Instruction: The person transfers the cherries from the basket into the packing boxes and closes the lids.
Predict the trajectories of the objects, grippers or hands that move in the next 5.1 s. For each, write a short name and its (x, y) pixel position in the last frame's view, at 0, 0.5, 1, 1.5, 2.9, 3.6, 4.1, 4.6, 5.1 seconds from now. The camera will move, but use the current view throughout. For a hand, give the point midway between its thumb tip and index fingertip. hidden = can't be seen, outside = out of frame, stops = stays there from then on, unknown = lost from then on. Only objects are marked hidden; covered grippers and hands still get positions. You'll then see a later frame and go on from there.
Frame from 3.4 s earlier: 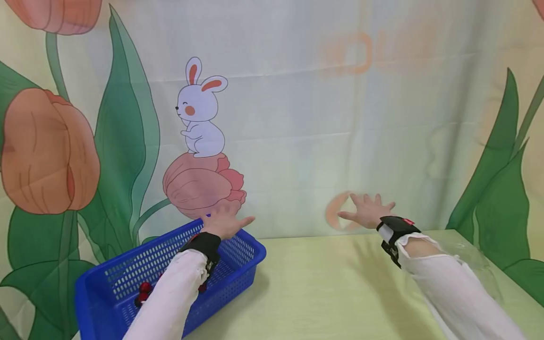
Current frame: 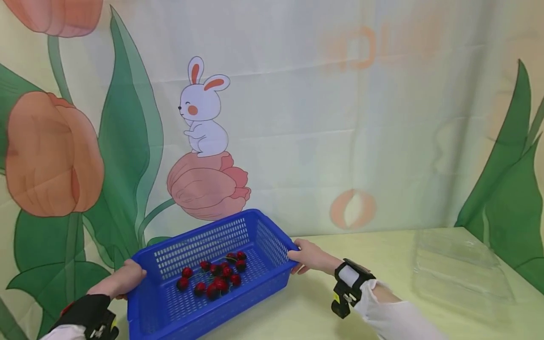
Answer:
blue plastic basket: (211, 275) (228, 273) (231, 271) (246, 270) (281, 264) (288, 261) (294, 255) (295, 251) (297, 249)
right hand: (280, 245) (291, 243) (282, 227) (295, 229) (328, 230) (335, 231) (341, 228) stops

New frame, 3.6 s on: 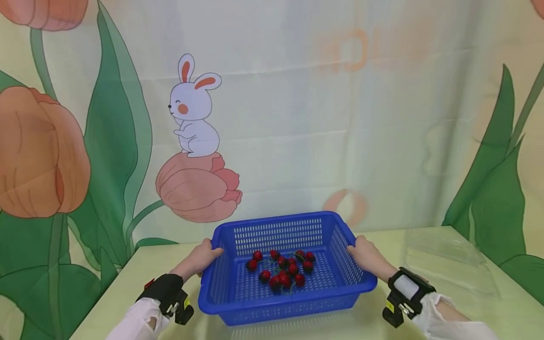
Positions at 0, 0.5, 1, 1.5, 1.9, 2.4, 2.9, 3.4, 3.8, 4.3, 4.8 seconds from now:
blue plastic basket: (286, 267) (293, 261) (295, 257) (297, 255) stops
clear plastic clamshell box: (449, 263) (449, 263) (449, 263) (449, 263) (449, 263) (449, 263) (449, 263) (449, 263) (449, 263) (448, 271) (443, 274)
left hand: (217, 240) (225, 244) (226, 238) (229, 237) (231, 235) (231, 235) (234, 236) (227, 233) stops
right hand: (338, 238) (345, 235) (346, 233) (345, 233) (346, 232) (346, 232) (345, 233) (354, 234) (382, 245) (392, 261) (391, 275)

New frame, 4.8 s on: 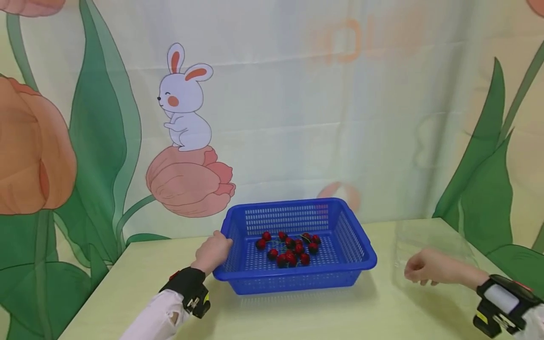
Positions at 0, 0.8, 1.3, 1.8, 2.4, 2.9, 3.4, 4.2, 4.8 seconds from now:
clear plastic clamshell box: (437, 258) (422, 273) (421, 277) (421, 275) (418, 284) (419, 286) (416, 295) (411, 311) (387, 317)
left hand: (221, 231) (223, 232) (222, 233) (252, 221) (341, 285) (364, 291) (359, 294) (343, 299) (320, 301)
right hand: (384, 265) (367, 278) (377, 255) (397, 250) (401, 257) (398, 259) (401, 268) (400, 288) (385, 297)

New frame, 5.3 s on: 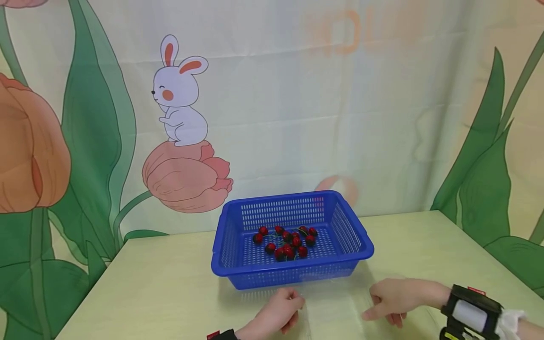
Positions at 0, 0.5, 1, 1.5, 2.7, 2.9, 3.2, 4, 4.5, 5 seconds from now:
clear plastic clamshell box: (355, 308) (337, 312) (330, 312) stops
left hand: (293, 290) (275, 291) (265, 293) (256, 288) (224, 238) (223, 238) (224, 238) (228, 225) (223, 226) (223, 227)
right hand: (357, 294) (338, 298) (327, 301) (330, 261) (349, 230) (349, 230) (349, 229) (335, 202) (305, 195) (293, 198)

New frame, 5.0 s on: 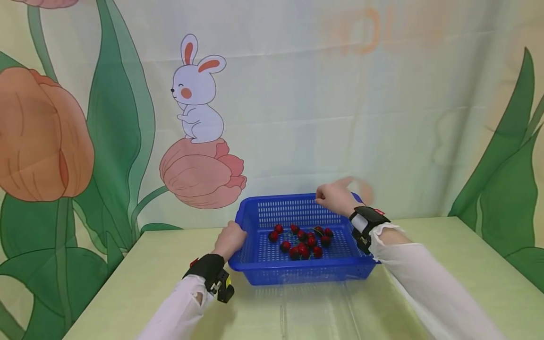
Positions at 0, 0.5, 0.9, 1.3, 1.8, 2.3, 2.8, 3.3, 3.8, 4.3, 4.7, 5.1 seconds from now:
pair of red cherries on a stem: (324, 231) (324, 231) (323, 233) (323, 235) (326, 238) (326, 238) (327, 235) (324, 228) (321, 223) stops
right hand: (305, 198) (304, 212) (307, 224) (310, 226) (315, 225) (314, 226) (315, 220) (312, 214) (309, 209) stops

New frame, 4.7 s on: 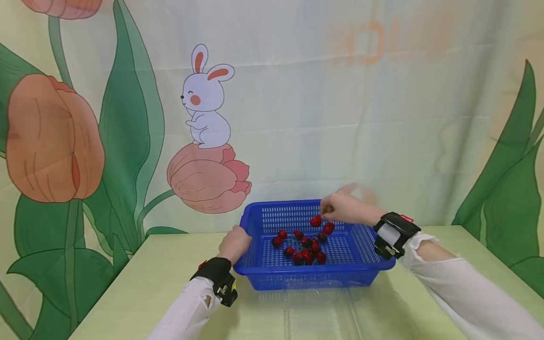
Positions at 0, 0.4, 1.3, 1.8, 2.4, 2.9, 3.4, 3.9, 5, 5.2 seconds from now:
pair of red cherries on a stem: (322, 225) (323, 227) (313, 243) (308, 260) (306, 274) (304, 292) (304, 304) (303, 308) stops
right hand: (310, 213) (312, 216) (305, 230) (300, 245) (297, 258) (295, 273) (293, 283) (292, 286) stops

